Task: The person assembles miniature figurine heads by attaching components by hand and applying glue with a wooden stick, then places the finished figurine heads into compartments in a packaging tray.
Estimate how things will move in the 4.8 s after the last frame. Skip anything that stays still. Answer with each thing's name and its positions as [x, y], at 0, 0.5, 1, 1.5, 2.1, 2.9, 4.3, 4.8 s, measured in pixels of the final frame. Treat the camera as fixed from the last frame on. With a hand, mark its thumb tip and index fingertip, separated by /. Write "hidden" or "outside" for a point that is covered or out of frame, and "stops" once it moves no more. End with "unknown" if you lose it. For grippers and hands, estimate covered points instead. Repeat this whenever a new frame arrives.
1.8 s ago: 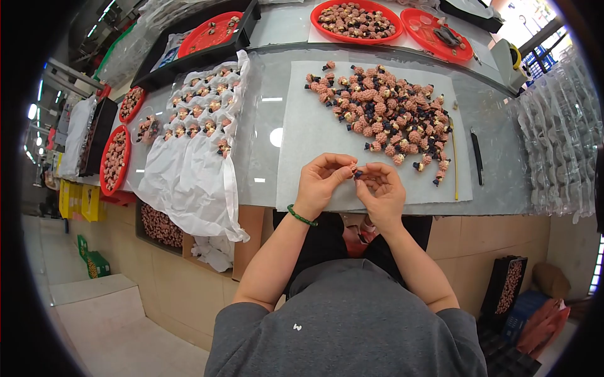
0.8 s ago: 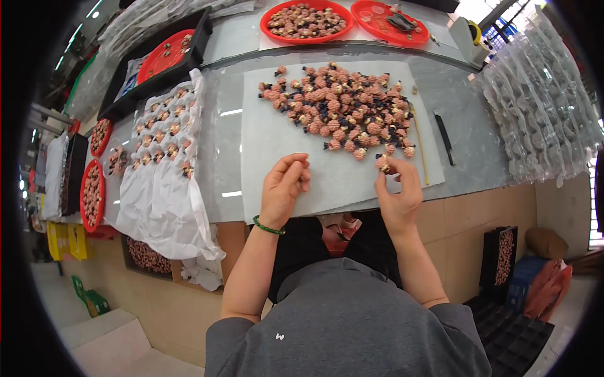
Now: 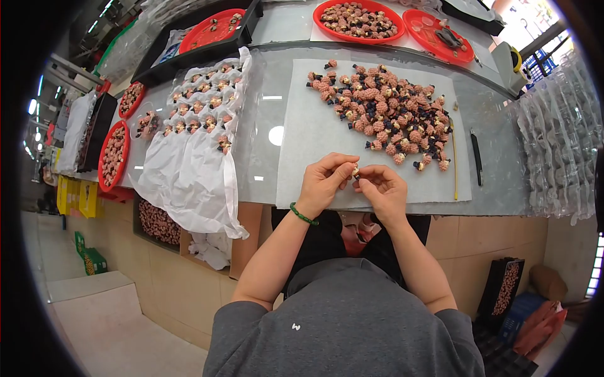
small pink-haired figurine: hidden hidden [336, 166] [348, 163] [346, 177] [199, 146] [204, 144] [204, 144]
small pink-haired figurine: [356, 173] [359, 172] [355, 169] [360, 178] [354, 176] [205, 145] stops
small pink-haired figurine: [444, 164] [444, 164] [444, 164] [444, 164] [444, 164] [444, 164] hidden [362, 178]
left hand: [349, 166]/[358, 161] [348, 167]/[356, 161] [349, 170]/[351, 156] [347, 168]/[347, 151] [354, 183]/[356, 162] [206, 148]/[198, 141] [359, 172]/[365, 163] [355, 173]/[362, 164]
right hand: [361, 181]/[361, 170] [361, 182]/[369, 164] [363, 181]/[367, 164] [371, 177]/[368, 167] [366, 173]/[365, 171] [372, 172]/[364, 173] [361, 181]/[371, 167] [368, 177]/[367, 168]

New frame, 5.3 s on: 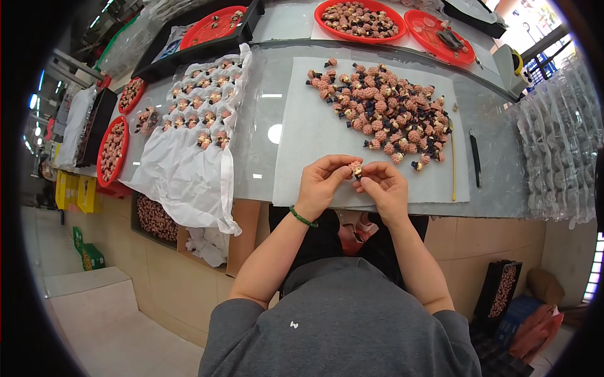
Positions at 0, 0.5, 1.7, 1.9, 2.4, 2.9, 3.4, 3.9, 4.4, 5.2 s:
small pink-haired figurine: [417, 165] [417, 165] [417, 165] [417, 165] [417, 165] [417, 165] [417, 165] [417, 165] [417, 165] [357, 166]
left hand: [349, 168]/[355, 160] [348, 169]/[353, 163] [348, 166]/[350, 163] [348, 166]/[351, 163] [341, 162]/[346, 156] [150, 109]/[150, 103] [135, 122]/[132, 117] [139, 123]/[135, 120] [265, 126]/[270, 104] [356, 164]/[359, 150]

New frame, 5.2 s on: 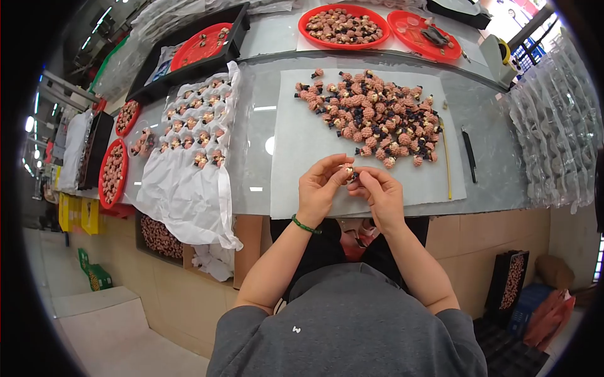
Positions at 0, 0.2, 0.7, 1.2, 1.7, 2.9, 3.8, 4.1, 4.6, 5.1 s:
small pink-haired figurine: [350, 174] [352, 175] [350, 176] [352, 178] [340, 170] hidden hidden hidden [330, 176] [331, 176]
small pink-haired figurine: [389, 162] [389, 162] [389, 162] [389, 162] [389, 162] [347, 172] [348, 177] [350, 175] stops
left hand: [347, 173]/[349, 159] [343, 171]/[347, 161] [341, 171]/[348, 163] [341, 173]/[345, 165] [333, 167]/[337, 155] [337, 169]/[346, 159] [338, 171]/[347, 163] [339, 171]/[347, 163] [341, 175]/[343, 160] [342, 176]/[345, 160]
right hand: [363, 177]/[359, 168] [358, 181]/[354, 173] [357, 184]/[354, 175] [355, 186]/[361, 168] [350, 193]/[361, 172] [357, 178]/[353, 171] stops

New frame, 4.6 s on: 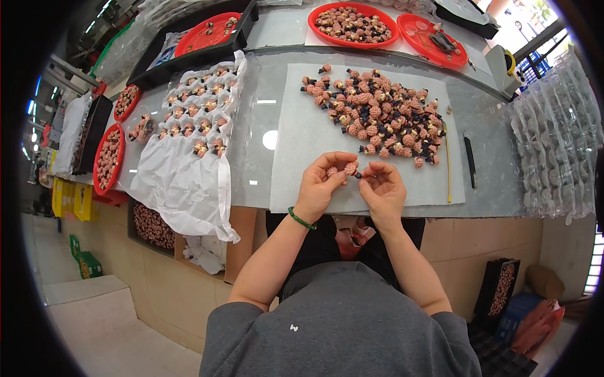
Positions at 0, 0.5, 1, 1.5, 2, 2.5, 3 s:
small pink-haired figurine: [332, 172] [334, 172] [348, 170] [354, 170] [333, 186] [174, 154] hidden
small pink-haired figurine: [353, 170] [355, 169] [359, 181] [361, 179] [348, 174] [177, 152] hidden
left hand: [346, 171]/[348, 156] [346, 173]/[350, 156] [353, 176]/[352, 154] [357, 177]/[355, 160] [348, 183]/[344, 162] [182, 151]/[177, 144] [182, 151]/[182, 150]
right hand: [360, 183]/[371, 164] [360, 181]/[363, 166] [366, 176]/[364, 168] [368, 175]/[367, 167] [377, 169]/[366, 168] [378, 167]/[364, 168] unknown

